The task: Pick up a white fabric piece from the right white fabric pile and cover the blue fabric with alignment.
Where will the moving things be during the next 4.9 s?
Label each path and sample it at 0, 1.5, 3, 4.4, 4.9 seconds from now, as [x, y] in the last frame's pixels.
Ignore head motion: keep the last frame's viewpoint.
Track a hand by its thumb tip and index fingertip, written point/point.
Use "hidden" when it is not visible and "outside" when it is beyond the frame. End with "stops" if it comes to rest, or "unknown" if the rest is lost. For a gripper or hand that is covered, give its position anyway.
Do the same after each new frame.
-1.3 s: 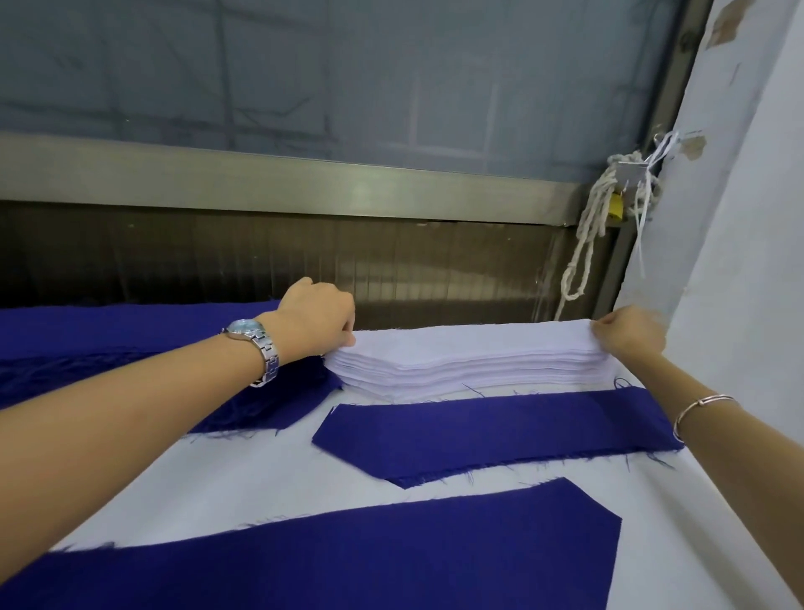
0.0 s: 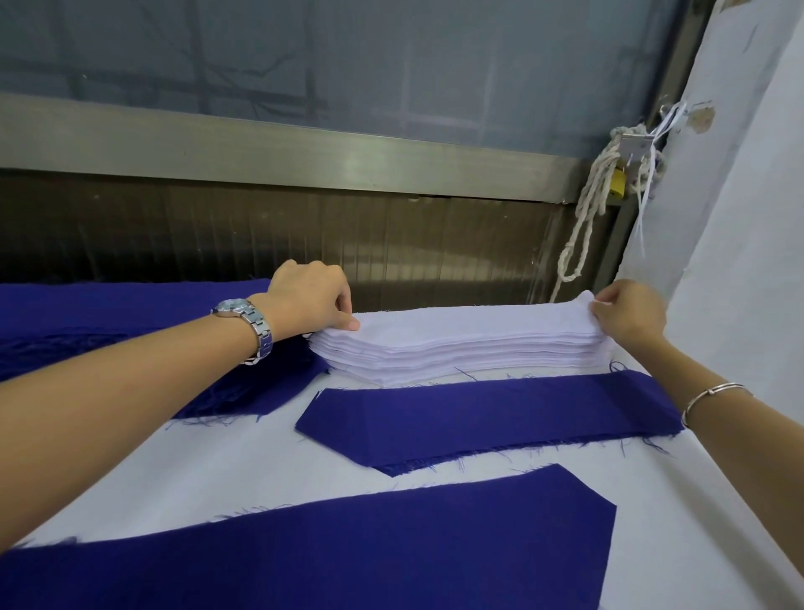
white fabric piece: [467, 326] [477, 313] [338, 544] [332, 549] [322, 545]
left hand: [360, 315]/[347, 312] [367, 281]/[359, 280] outside outside outside
right hand: [599, 301]/[596, 306] [613, 296]/[623, 295] [585, 463]/[606, 463] [574, 486]/[594, 477] [582, 501]/[600, 486]

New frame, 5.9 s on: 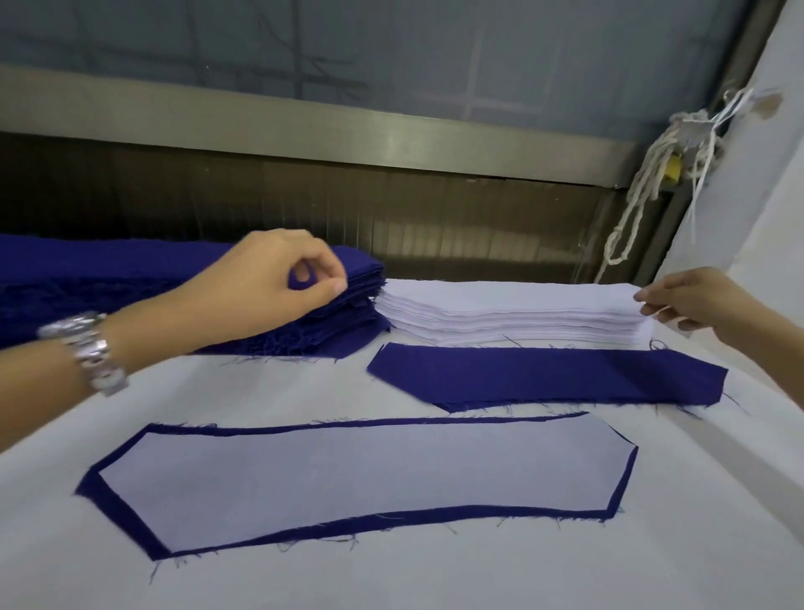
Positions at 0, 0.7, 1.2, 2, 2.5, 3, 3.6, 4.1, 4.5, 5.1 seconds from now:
white fabric piece: [509, 297] [511, 296] [507, 298] [514, 293] [518, 297] [532, 258] [449, 317] [390, 435] [392, 464] [386, 466]
left hand: [345, 286]/[351, 283] [407, 270]/[401, 286] [412, 283]/[402, 283] [412, 286]/[415, 276] [417, 280]/[422, 270] [420, 210]/[416, 212] [279, 272]/[273, 293] [172, 413]/[102, 444] [172, 444]/[95, 456] [167, 446]/[115, 458]
right hand: [641, 294]/[640, 303] [640, 290]/[647, 302] [639, 292]/[637, 300] [646, 281]/[647, 279] [646, 289]/[651, 286] [678, 266]/[684, 263] [621, 313]/[626, 320] [596, 407]/[602, 410] [589, 436]/[601, 431] [586, 439]/[595, 432]

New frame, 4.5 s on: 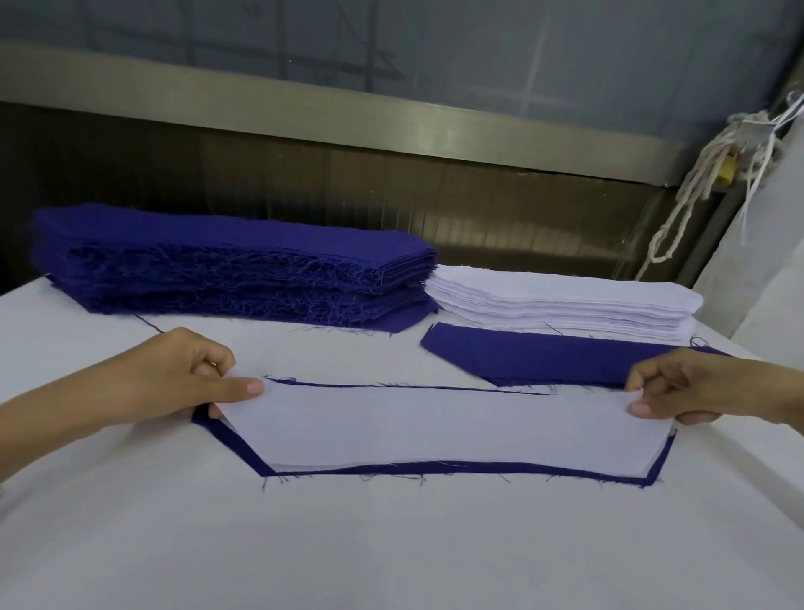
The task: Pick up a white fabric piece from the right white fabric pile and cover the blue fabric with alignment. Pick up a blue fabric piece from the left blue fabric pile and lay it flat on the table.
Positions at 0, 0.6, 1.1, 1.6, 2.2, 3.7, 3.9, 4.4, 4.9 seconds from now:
blue fabric piece: [239, 235] [239, 235] [239, 235] [239, 235] [266, 242] [263, 232] [262, 228] [261, 213] [319, 223]
left hand: [265, 390]/[201, 395] [261, 391]/[217, 399] [231, 376]/[169, 389] [213, 223]/[208, 223] [252, 218]/[246, 213] [247, 223]/[246, 197] [207, 209]/[205, 197] [76, 146]/[66, 142] [132, 164]/[135, 164]
right hand: [630, 416]/[640, 415] [627, 418]/[634, 416] [639, 416]/[651, 415] [531, 290]/[529, 300] [394, 235]/[407, 246] [408, 227]/[407, 223] [411, 226]/[413, 222] [423, 211]/[420, 204] [510, 208]/[512, 212]

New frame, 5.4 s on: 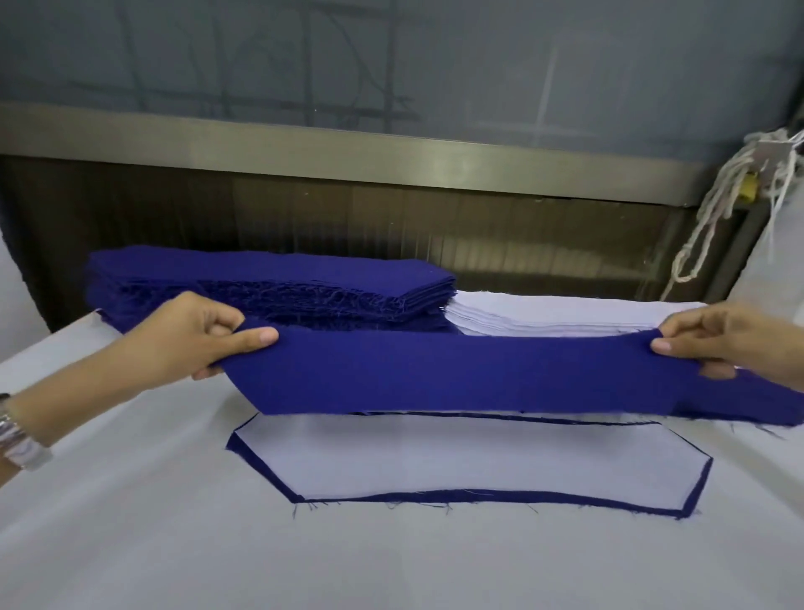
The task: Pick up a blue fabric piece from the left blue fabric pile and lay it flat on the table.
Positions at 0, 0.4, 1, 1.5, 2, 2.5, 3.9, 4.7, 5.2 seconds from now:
blue fabric piece: [452, 372] [468, 441] [466, 460] [464, 461] [461, 459] [460, 459] [473, 442] [594, 362] [599, 382]
left hand: [272, 334]/[225, 359] [281, 403]/[222, 405] [278, 408]/[233, 431] [274, 413]/[243, 428] [274, 410]/[248, 425] [254, 394]/[213, 410] [276, 408]/[272, 408] [446, 339]/[441, 352] [463, 353]/[451, 371]
right hand: [652, 350]/[660, 354] [673, 416]/[685, 425] [677, 430]/[692, 435] [664, 427]/[673, 432] [668, 432]/[678, 434] [672, 425]/[695, 437] [684, 429]/[667, 431] [772, 368]/[792, 372] [765, 382]/outside

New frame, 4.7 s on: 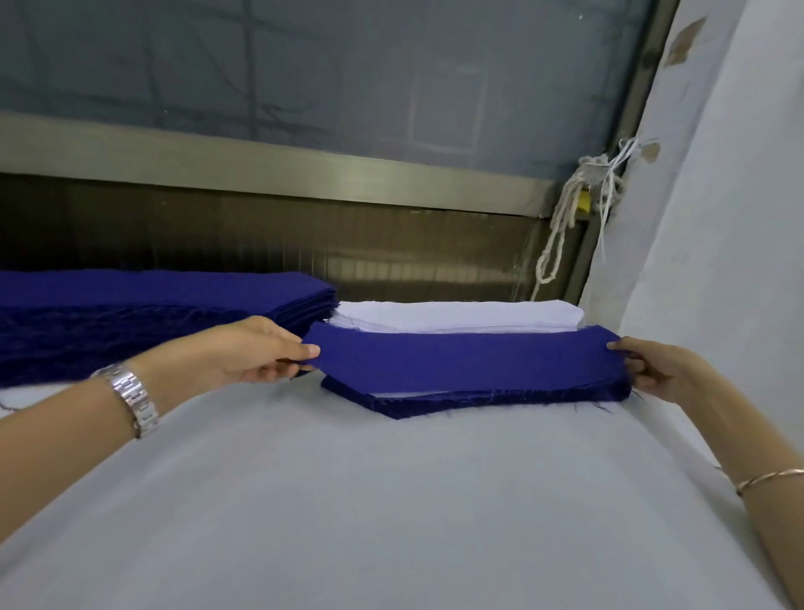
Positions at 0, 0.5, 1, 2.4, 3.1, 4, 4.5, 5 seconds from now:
blue fabric piece: [467, 362] [475, 380] [479, 380] [419, 389] stops
left hand: [322, 353]/[319, 366] [345, 365]/[333, 384] [354, 367]/[341, 383] [212, 275]/[202, 283] outside [30, 280]/[47, 268] stops
right hand: [607, 353]/[620, 355] [605, 365]/[636, 365] [611, 365]/[641, 370] [406, 292]/[402, 298] [295, 270]/[306, 280] [305, 273]/[302, 286] [299, 274]/[304, 263] [307, 267]/[309, 256]

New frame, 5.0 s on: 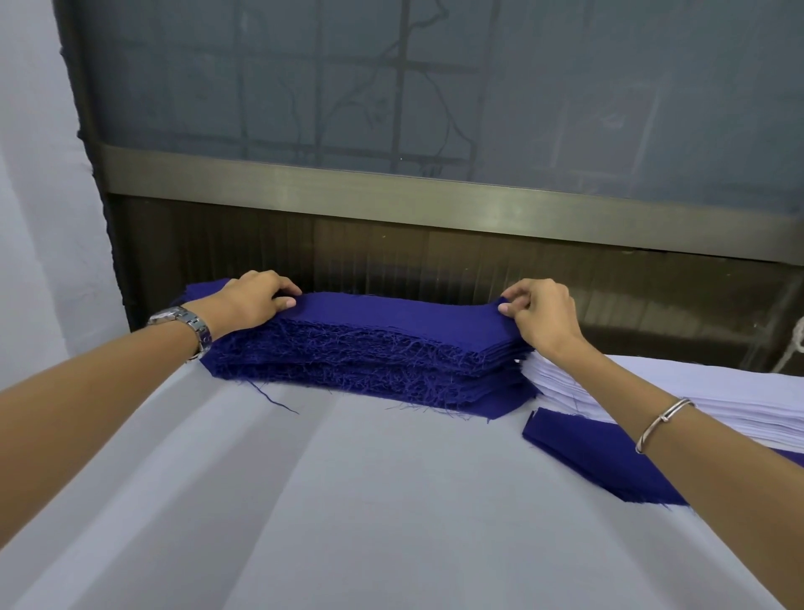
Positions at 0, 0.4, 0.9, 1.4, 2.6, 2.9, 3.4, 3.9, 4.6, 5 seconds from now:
blue fabric piece: [358, 313] [361, 312] [365, 309] [364, 308] [380, 281] [439, 322] [551, 492] [559, 554] [551, 553] [546, 551]
left hand: [289, 299]/[298, 290] [287, 300]/[299, 286] [288, 301]/[303, 275] [293, 295]/[311, 275] [223, 223]/[210, 235] [276, 270]/[269, 285] [344, 418]/[330, 439] [345, 475]/[325, 454] [332, 475]/[295, 461] [319, 453]/[281, 450]
right hand: [505, 304]/[505, 293] [513, 300]/[510, 297] [525, 297]/[511, 282] [529, 310]/[514, 305] [560, 282]/[562, 280] [647, 330]/[644, 324] [790, 509]/[798, 509] [801, 553]/outside outside outside

